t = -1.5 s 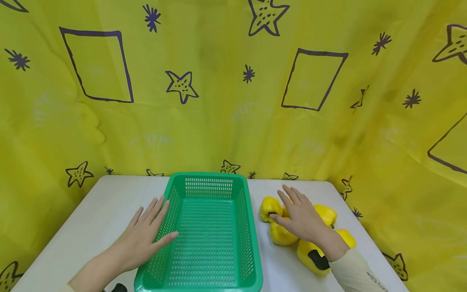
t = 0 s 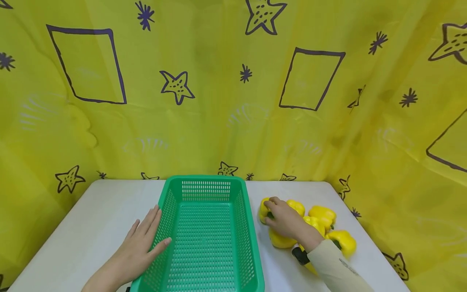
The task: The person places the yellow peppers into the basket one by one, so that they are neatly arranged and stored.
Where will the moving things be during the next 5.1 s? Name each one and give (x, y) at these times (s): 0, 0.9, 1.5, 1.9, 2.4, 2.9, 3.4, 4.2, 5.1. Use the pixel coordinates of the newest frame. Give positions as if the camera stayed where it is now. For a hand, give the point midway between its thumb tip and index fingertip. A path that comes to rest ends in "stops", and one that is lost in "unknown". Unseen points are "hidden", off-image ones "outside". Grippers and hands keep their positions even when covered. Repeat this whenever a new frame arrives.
yellow bell pepper: (267, 211) (267, 207) (265, 204) (266, 207) (264, 206) (263, 208) (264, 201) (256, 185) (232, 188)
right hand: (269, 211) (267, 204) (267, 203) (268, 203) (264, 199) (262, 203) (263, 196) (255, 181) (230, 184)

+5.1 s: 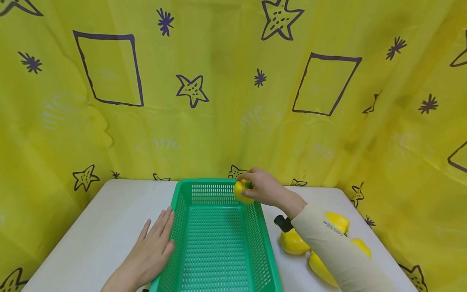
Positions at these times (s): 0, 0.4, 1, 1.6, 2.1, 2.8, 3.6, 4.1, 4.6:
yellow bell pepper: (244, 191) (234, 197) (222, 203) (215, 204) (211, 206) (212, 205) stops
right hand: (243, 187) (231, 193) (219, 199) (211, 200) (208, 202) (213, 198) (231, 191) (247, 193) (261, 193)

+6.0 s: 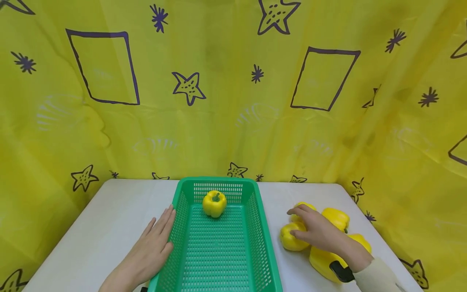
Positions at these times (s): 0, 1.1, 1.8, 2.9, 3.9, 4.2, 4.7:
yellow bell pepper: (293, 237) (291, 237) (288, 235) (286, 234) (284, 221) (283, 216) (279, 206)
right hand: (291, 224) (296, 236) (292, 231) (286, 230) (285, 218) (285, 212) (280, 204)

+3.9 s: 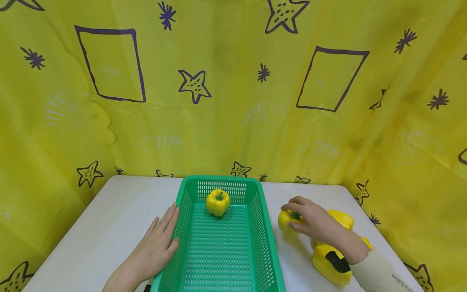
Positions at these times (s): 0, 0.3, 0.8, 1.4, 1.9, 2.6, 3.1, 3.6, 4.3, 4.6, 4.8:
yellow bell pepper: (290, 221) (290, 216) (286, 206) (274, 199) (260, 200) (247, 201) (243, 202) stops
right hand: (289, 219) (289, 213) (285, 204) (272, 197) (259, 197) (245, 199) (241, 200) (238, 201) stops

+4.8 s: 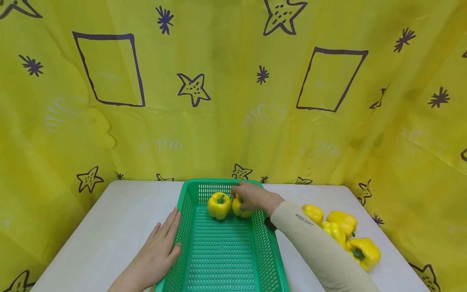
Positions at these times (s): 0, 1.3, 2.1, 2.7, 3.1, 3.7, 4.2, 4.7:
yellow bell pepper: (313, 214) (313, 214) (313, 214) (306, 219) (307, 219) (304, 219) (303, 220) (300, 224)
right hand: (241, 206) (267, 191) (297, 201) (305, 215) (306, 217) (303, 215) (302, 215) (298, 218)

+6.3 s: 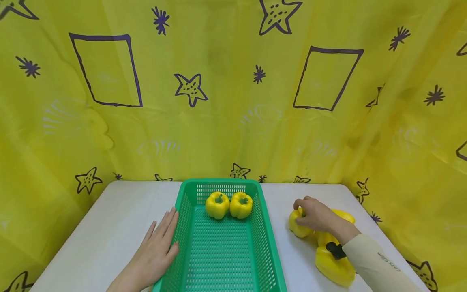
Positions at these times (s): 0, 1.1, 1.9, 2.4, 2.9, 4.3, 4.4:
yellow bell pepper: (300, 223) (297, 219) (286, 206) (276, 199) (261, 201) (224, 219) (223, 220)
right hand: (299, 218) (295, 213) (286, 202) (277, 196) (261, 196) (223, 216) (221, 218)

